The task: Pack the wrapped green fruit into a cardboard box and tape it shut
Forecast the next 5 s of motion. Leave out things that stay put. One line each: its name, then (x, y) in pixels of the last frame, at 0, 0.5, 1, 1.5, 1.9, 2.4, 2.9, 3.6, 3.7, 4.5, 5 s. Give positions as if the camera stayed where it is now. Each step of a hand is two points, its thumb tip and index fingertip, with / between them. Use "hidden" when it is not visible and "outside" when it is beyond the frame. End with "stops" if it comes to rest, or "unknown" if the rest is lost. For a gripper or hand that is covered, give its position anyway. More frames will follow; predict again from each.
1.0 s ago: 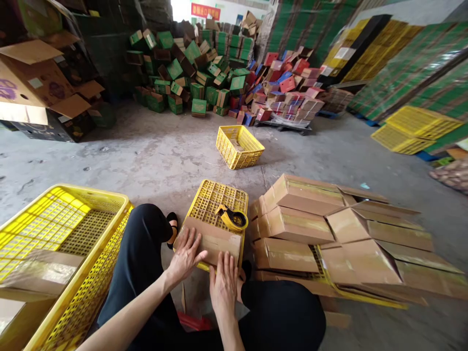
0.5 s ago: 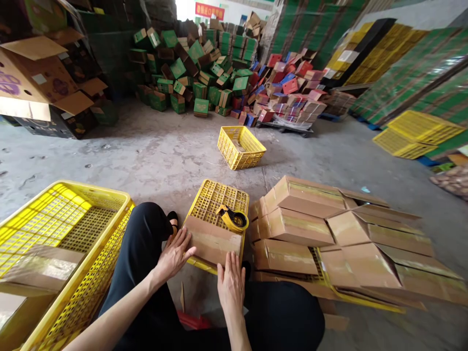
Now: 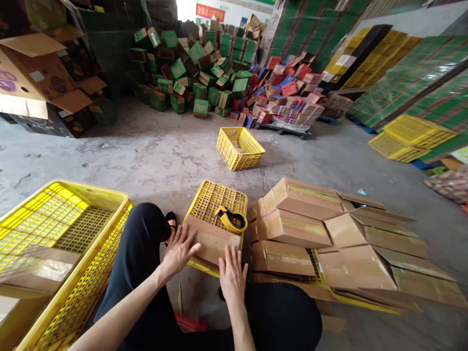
left hand: (198, 246)/(196, 231) (204, 243)/(205, 230) (213, 264)/(213, 244) (191, 249)/(183, 229) (188, 248)/(187, 232) (187, 249)/(183, 231) (205, 254)/(199, 232) (233, 281)/(233, 256) (233, 280)/(233, 257) (247, 269)/(250, 257) (227, 281)/(234, 261)
right hand: (220, 259)/(224, 246) (225, 248)/(228, 237) (215, 255)/(222, 242) (197, 263)/(203, 246) (189, 241)/(184, 227) (185, 248)/(182, 231) (216, 263)/(224, 250) (237, 265)/(242, 256) (239, 260)/(244, 251) (230, 280)/(229, 268) (234, 276)/(242, 262)

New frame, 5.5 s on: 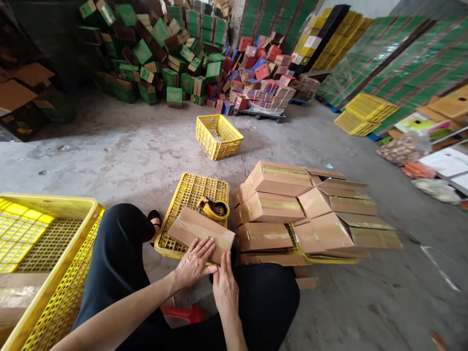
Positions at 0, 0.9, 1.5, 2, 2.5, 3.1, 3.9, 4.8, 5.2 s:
left hand: (216, 269)/(216, 245) (187, 233)/(188, 217) (187, 234)/(185, 221) (187, 232)/(185, 218) (209, 232)/(209, 215) (192, 228)/(188, 209) (184, 240)/(183, 223) (192, 229)/(189, 216) (198, 236)/(201, 223)
right hand: (217, 267)/(222, 252) (211, 267)/(222, 251) (185, 240)/(186, 227) (197, 230)/(203, 217) (188, 231)/(189, 217) (219, 236)/(229, 226) (195, 226)/(194, 214) (217, 240)/(226, 230) (213, 247)/(221, 235)

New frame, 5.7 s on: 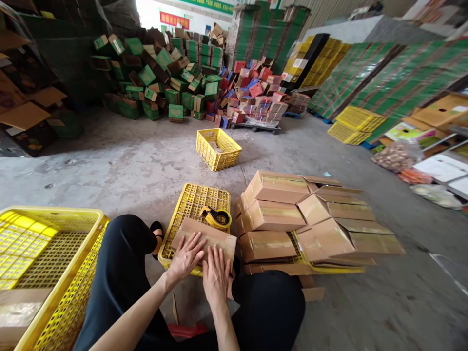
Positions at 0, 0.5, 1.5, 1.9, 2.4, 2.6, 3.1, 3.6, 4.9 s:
left hand: (201, 251)/(205, 239) (196, 245)/(193, 229) (206, 255)/(205, 237) (185, 245)/(186, 235) (197, 242)/(195, 250) (198, 245)/(201, 239) (197, 237)/(198, 225) (187, 232)/(185, 218) (191, 245)/(187, 227)
right hand: (206, 260)/(208, 246) (206, 257)/(211, 244) (200, 257)/(202, 241) (225, 261)/(228, 254) (203, 254)/(200, 244) (200, 253)/(201, 240) (208, 248)/(214, 237) (221, 246)/(228, 234) (213, 255)/(223, 244)

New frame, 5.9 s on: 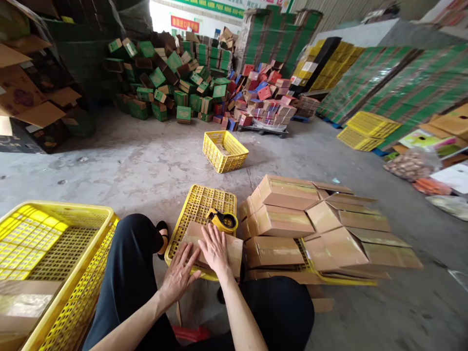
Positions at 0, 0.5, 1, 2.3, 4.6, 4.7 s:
left hand: (199, 270)/(199, 250) (198, 263)/(198, 247) (211, 262)/(213, 247) (200, 245)/(196, 229) (189, 233)/(193, 219) (189, 233)/(195, 217)
right hand: (200, 241)/(203, 226) (230, 250)/(236, 238) unknown

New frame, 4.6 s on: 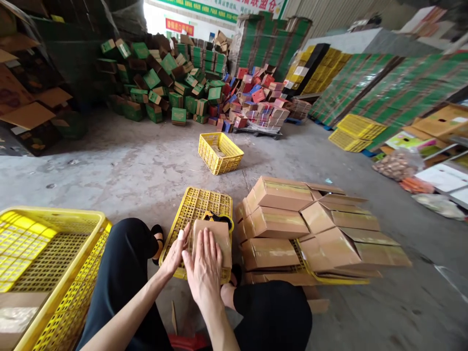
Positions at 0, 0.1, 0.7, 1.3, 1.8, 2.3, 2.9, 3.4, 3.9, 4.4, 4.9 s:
left hand: (183, 238)/(188, 222) (183, 238)/(190, 221) (191, 243)/(199, 228) (216, 275)/(223, 243) (209, 277)/(216, 248) (209, 258)/(208, 231) (207, 244)/(206, 224) (202, 261)/(203, 231) (208, 287)/(212, 250) (211, 279)/(210, 266) (218, 253)/(220, 228)
right hand: (184, 251)/(199, 229) (189, 248)/(195, 228) (212, 225)/(207, 213) (219, 224)/(212, 212) (215, 235)/(210, 220) (214, 261)/(206, 255) (214, 226)/(212, 214) (207, 254)/(213, 233) (203, 267)/(217, 245) (207, 270)/(204, 252) (205, 263)/(200, 250)

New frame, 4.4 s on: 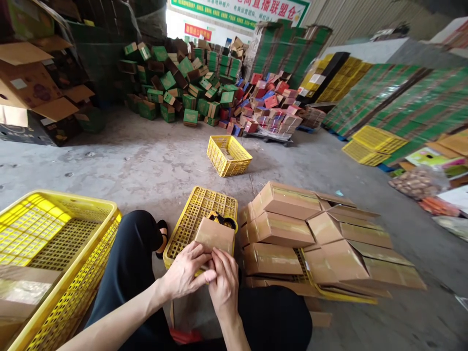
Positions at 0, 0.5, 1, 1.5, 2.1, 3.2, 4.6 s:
left hand: (216, 274)/(214, 263) (223, 251)/(227, 228) (207, 261)/(215, 236) (200, 272)/(210, 249) (210, 240)/(215, 232) (210, 255)/(216, 234) (218, 264)/(221, 236)
right hand: (212, 265)/(211, 248) (210, 259)/(206, 246) (212, 260)/(208, 248) (204, 243)/(200, 227) (213, 224)/(215, 212) (209, 257)/(211, 239) (214, 266)/(208, 252)

